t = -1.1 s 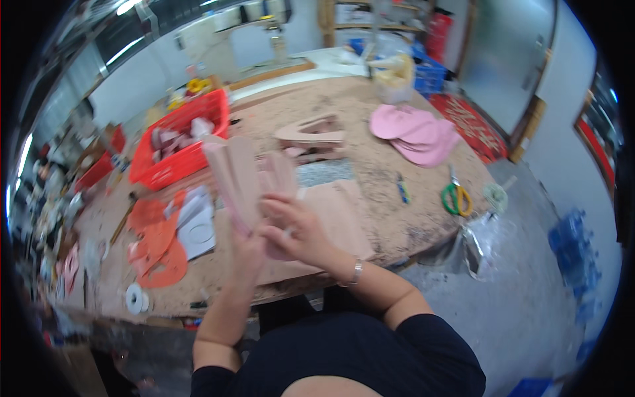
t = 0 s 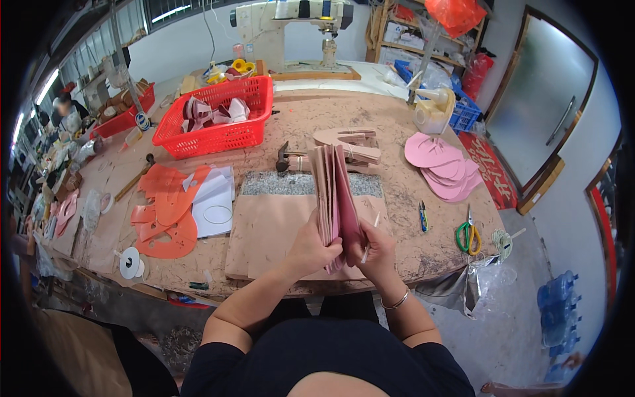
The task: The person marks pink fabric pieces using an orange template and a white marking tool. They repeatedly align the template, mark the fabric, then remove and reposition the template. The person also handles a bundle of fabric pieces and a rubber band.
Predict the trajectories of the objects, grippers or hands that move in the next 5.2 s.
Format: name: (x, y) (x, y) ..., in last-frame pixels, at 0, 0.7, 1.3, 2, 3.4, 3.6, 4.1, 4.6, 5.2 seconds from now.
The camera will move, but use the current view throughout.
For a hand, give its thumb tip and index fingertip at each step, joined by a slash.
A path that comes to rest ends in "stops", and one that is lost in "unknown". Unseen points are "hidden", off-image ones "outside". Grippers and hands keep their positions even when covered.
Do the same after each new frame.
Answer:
stack of pink U-shaped fabric pieces: (334, 203) (299, 198) (223, 194) (289, 190) (306, 198) (307, 192) (255, 191) (265, 192) (355, 200)
white marking stick: (370, 239) (338, 212) (394, 195) hidden (432, 210) (419, 210) (379, 209) (327, 208) (385, 237)
small batch of pink fabric pieces: hidden hidden (342, 172) (263, 217) (263, 217) (263, 217) (263, 217) hidden hidden
small batch of pink fabric pieces: hidden hidden hidden hidden hidden hidden (311, 186) (275, 228) (275, 228)
left hand: (335, 234)/(334, 211) (295, 220)/(299, 208) (208, 204)/(208, 191) (286, 229)/(300, 214) (300, 217)/(298, 198) (307, 220)/(313, 205) (250, 208)/(253, 192) (270, 229)/(278, 204) (355, 251)/(366, 230)
right hand: (360, 236)/(360, 214) (305, 253)/(315, 208) (360, 205)/(359, 186) (303, 253)/(315, 212) (392, 222)/(411, 198) (312, 252)/(324, 207) (341, 217)/(338, 195) (289, 251)/(299, 206) (353, 264)/(367, 229)

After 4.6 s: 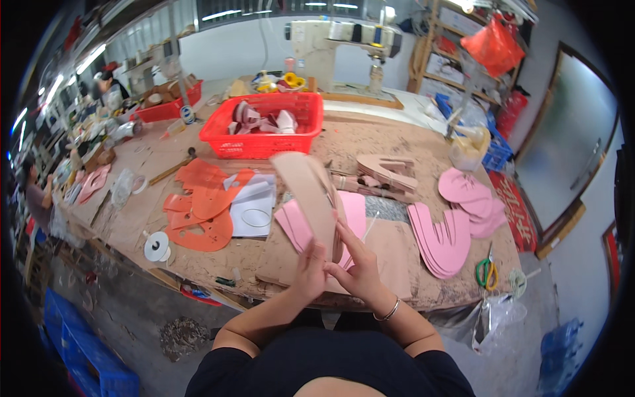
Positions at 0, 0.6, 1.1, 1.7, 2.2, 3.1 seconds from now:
stack of pink U-shaped fabric pieces: (316, 203) (394, 225) (261, 193) (329, 236) stops
white marking stick: (369, 227) (414, 263) hidden hidden hidden (402, 251)
pink U-shaped fabric piece: hidden (412, 224) (371, 221) (430, 231) (442, 242) (442, 242)
left hand: (314, 239)/(324, 217) (387, 272)/(398, 254) (229, 205)/(237, 189) (370, 264)/(374, 247) (243, 235)/(239, 225) (227, 250)/(214, 232)
right hand: (327, 262)/(344, 222) (380, 284)/(399, 253) (392, 244)/(384, 239) (444, 242)/(449, 233) (424, 244)/(421, 230) (409, 247)/(410, 246)

